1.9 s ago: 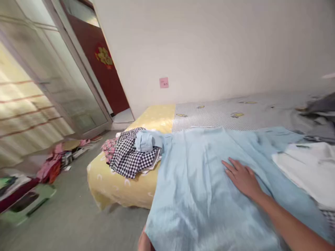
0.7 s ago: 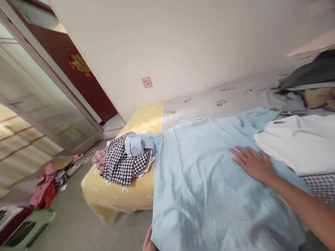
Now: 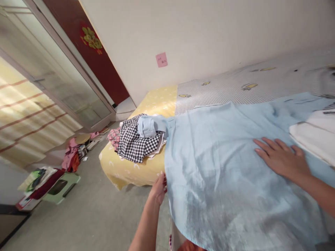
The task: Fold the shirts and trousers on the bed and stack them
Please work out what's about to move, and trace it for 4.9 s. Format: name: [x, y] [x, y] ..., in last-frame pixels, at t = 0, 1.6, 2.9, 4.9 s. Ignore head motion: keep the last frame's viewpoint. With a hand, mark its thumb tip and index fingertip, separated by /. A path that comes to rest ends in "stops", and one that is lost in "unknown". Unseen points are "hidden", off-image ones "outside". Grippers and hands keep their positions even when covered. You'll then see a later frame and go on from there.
light blue shirt: [230, 164] [230, 150] [232, 163] hidden
left hand: [165, 171]/[168, 175] [144, 136]/[131, 132] [167, 167]/[166, 163] unknown
right hand: [259, 148]/[257, 140] [256, 150]/[252, 140] [256, 149]/[256, 144] [253, 136]/[250, 135]

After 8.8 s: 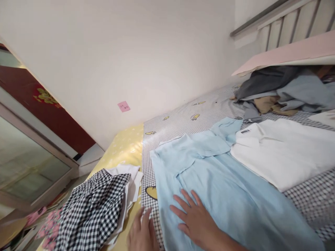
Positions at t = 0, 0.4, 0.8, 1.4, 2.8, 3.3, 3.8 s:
light blue shirt: [212, 192] [207, 182] [203, 177] [205, 177] [199, 178] [196, 178] [199, 172]
right hand: [180, 227]/[168, 208] [177, 216]/[168, 208] [215, 147]/[210, 147] [222, 138]/[224, 141] [195, 162]/[190, 161] [190, 164]/[186, 158] [173, 162]/[166, 159]

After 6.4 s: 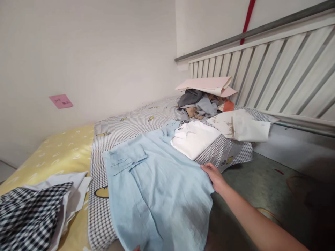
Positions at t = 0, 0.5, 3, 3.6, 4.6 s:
light blue shirt: [157, 185] [147, 177] [143, 189] [150, 191] [153, 189]
right hand: [200, 165]/[205, 169] [182, 166]/[182, 167] [154, 154]/[151, 153] [181, 189]/[180, 189] [186, 181]/[184, 187]

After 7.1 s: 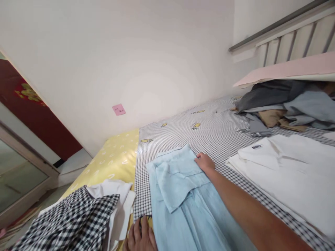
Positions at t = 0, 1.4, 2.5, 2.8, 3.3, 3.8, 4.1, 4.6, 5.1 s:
light blue shirt: [194, 213] [196, 212] [202, 215] [198, 218] [193, 219] [192, 211] [209, 246] outside [214, 240]
left hand: [144, 229]/[142, 216] [146, 232]/[145, 219] [146, 233]/[145, 218] [145, 234]/[144, 219] [145, 234]/[145, 220] [145, 232]/[144, 219] [146, 233]/[145, 221] outside unknown
right hand: [196, 159]/[197, 157] [199, 174]/[198, 162] [201, 158]/[201, 157] [192, 160]/[191, 157] [182, 167]/[178, 160] [182, 180]/[182, 170] [215, 199]/[206, 187] outside outside

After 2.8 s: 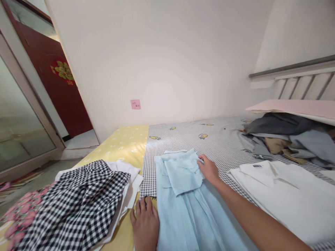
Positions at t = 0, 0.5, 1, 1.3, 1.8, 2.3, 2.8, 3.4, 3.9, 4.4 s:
light blue shirt: [194, 209] [190, 208] [188, 204] [202, 228] [212, 244] [204, 230] [210, 249] outside outside [212, 249]
left hand: [149, 208]/[149, 197] [149, 208]/[149, 198] [149, 207]/[148, 197] [150, 207]/[150, 198] outside unknown
right hand: [198, 161]/[197, 159] [189, 164]/[185, 158] [185, 176]/[186, 168] [215, 193]/[207, 185] outside outside outside outside outside outside

